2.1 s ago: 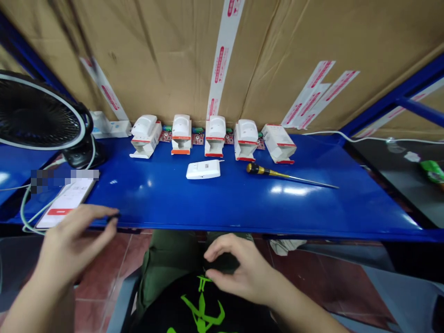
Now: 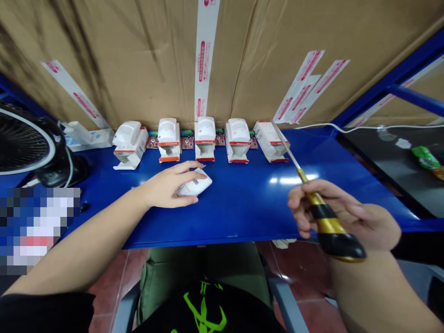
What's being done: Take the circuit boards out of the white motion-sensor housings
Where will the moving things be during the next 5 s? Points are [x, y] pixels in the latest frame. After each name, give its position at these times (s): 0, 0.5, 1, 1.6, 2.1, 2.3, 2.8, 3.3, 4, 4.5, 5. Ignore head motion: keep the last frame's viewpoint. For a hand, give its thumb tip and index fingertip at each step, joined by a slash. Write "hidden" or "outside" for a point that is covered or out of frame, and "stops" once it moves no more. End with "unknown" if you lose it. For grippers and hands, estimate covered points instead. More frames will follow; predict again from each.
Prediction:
black and yellow screwdriver: hidden [250, 161] [244, 159] [257, 173] [249, 177] stops
white sensor front cover: [194, 186] [190, 198] [191, 195] [185, 182] [182, 182] stops
white sensor back plate: [196, 181] [192, 195] [192, 192] hidden hidden hidden hidden hidden hidden hidden hidden
left hand: [195, 197]/[205, 180] [191, 193]/[191, 183] [190, 200]/[198, 187] [187, 190]/[191, 176] [187, 188]/[196, 173] [188, 189]/[197, 175] [189, 189]/[198, 176] stops

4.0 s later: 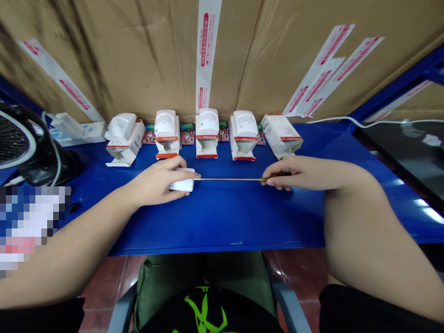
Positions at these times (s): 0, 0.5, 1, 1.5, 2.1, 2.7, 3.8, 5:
black and yellow screwdriver: [257, 179] [255, 175] [254, 178] [254, 178] [254, 178] [253, 175] [266, 174] [270, 169]
white sensor front cover: [182, 185] [180, 186] [180, 184] [180, 184] [180, 185] [180, 185] hidden [189, 179]
left hand: [187, 189]/[198, 178] [186, 191]/[197, 178] [186, 190]/[196, 178] [185, 190]/[196, 178] [186, 190]/[197, 178] [185, 191]/[196, 179] [201, 178]/[200, 180] [202, 186]/[201, 170]
right hand: [262, 186]/[266, 191] [256, 181]/[266, 181] [258, 183]/[262, 186] [260, 182]/[263, 187] [258, 182]/[265, 186] [257, 179]/[263, 183] [263, 181]/[280, 181] [270, 176]/[280, 176]

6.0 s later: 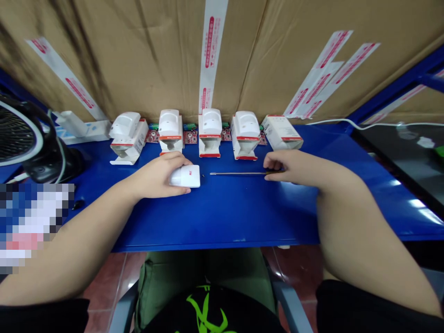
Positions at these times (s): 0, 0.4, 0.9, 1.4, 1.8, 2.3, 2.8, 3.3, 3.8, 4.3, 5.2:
black and yellow screwdriver: [265, 173] [269, 173] [269, 173] [269, 173] [269, 173] [269, 173] [269, 173] [269, 173] [269, 173] [267, 173] [275, 189]
white sensor front cover: [185, 177] [198, 185] [205, 189] [206, 192] [206, 194] [204, 189] [181, 165] [169, 170] [170, 173] [158, 174] [158, 174]
red circuit board: hidden hidden hidden hidden hidden [220, 191] [206, 192] [208, 194] stops
left hand: [189, 189]/[193, 170] [200, 199]/[205, 174] [204, 199]/[211, 177] [202, 203]/[210, 184] [202, 204]/[210, 187] [208, 203]/[210, 182] [193, 180]/[191, 156] [174, 181]/[179, 157] [179, 182]/[183, 162] [196, 206]/[206, 188] [193, 170]/[203, 149]
right hand: [264, 177]/[267, 172] [239, 189]/[237, 162] [211, 201]/[206, 181] [213, 204]/[208, 191] [212, 206]/[209, 191] [212, 207]/[203, 180] [217, 203]/[209, 186] [222, 203]/[215, 192] [222, 203]/[216, 192] [259, 175]/[259, 172] [270, 182]/[261, 188]

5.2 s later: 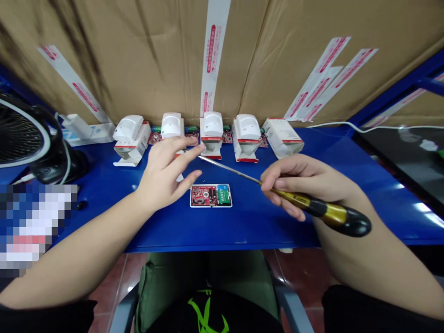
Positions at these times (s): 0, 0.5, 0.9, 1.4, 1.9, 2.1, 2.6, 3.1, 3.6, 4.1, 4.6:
black and yellow screwdriver: [276, 191] [276, 116] [212, 102] [217, 112] [211, 120] [211, 121] [206, 129] [199, 132] [210, 127] [202, 120] [210, 123]
left hand: [195, 171]/[205, 151] [207, 186]/[220, 182] [201, 202]/[206, 194] [203, 205]/[206, 198] [204, 205]/[203, 199] [204, 205]/[202, 200] [204, 205]/[205, 199] [204, 205]/[205, 198] [204, 205]/[204, 199] [205, 206]/[203, 200] [203, 205]/[200, 199]
right hand: [271, 183]/[262, 190] [264, 127]/[255, 128] [191, 126]/[213, 131] [188, 138]/[215, 142] [185, 143]/[217, 143] [182, 145]/[221, 143] [181, 149]/[221, 153] [178, 155]/[209, 156] [192, 153]/[199, 156] [198, 138]/[202, 141] [204, 121]/[191, 143]

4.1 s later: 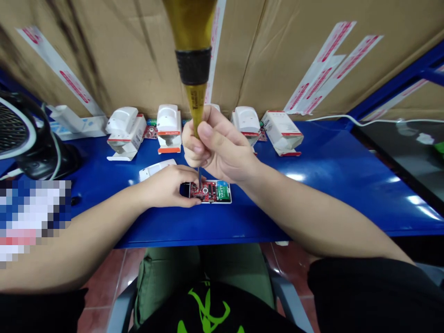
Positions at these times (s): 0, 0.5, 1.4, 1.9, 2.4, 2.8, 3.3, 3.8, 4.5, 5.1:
black and yellow screwdriver: [196, 102] [205, 105] [197, 105] [204, 99] [226, 94] [248, 85] [270, 61] [261, 75] [225, 162] [229, 163]
left hand: [202, 200]/[200, 194] [200, 200]/[197, 193] [200, 200]/[198, 194] [201, 200]/[197, 194] [201, 199]/[198, 194] [205, 184]/[204, 184] [198, 172]/[199, 175] [191, 172]/[194, 172] [199, 197]/[201, 187] [198, 207]/[209, 189]
right hand: [192, 125]/[198, 130] [199, 104]/[185, 132] [199, 108]/[188, 151] [199, 113]/[198, 139] [225, 64]/[194, 126] [278, 0]/[221, 104] outside/[249, 77] [247, 92]/[253, 111] [221, 165]/[217, 168] [224, 167]/[219, 161]

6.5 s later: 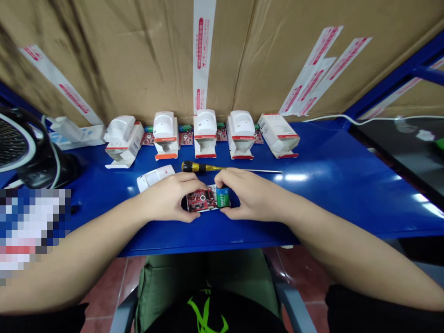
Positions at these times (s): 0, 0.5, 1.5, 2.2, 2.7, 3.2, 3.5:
white sensor back plate: [209, 205] [209, 206] [207, 207] [232, 207] [221, 205] [209, 201] [206, 205]
red circuit board: [208, 198] [210, 194] [212, 195] [230, 190] [221, 192] [243, 180] [242, 183]
left hand: [195, 211]/[205, 194] [197, 215]/[209, 188] [200, 212]/[206, 191] [197, 216]/[203, 192] [202, 215]/[214, 185] [191, 216]/[204, 193] [185, 219]/[201, 196]
right hand: [224, 206]/[216, 192] [224, 201]/[219, 193] [213, 206]/[207, 192] [227, 199]/[226, 183] [220, 200]/[220, 185] [244, 187]/[243, 172] [244, 188]/[243, 178]

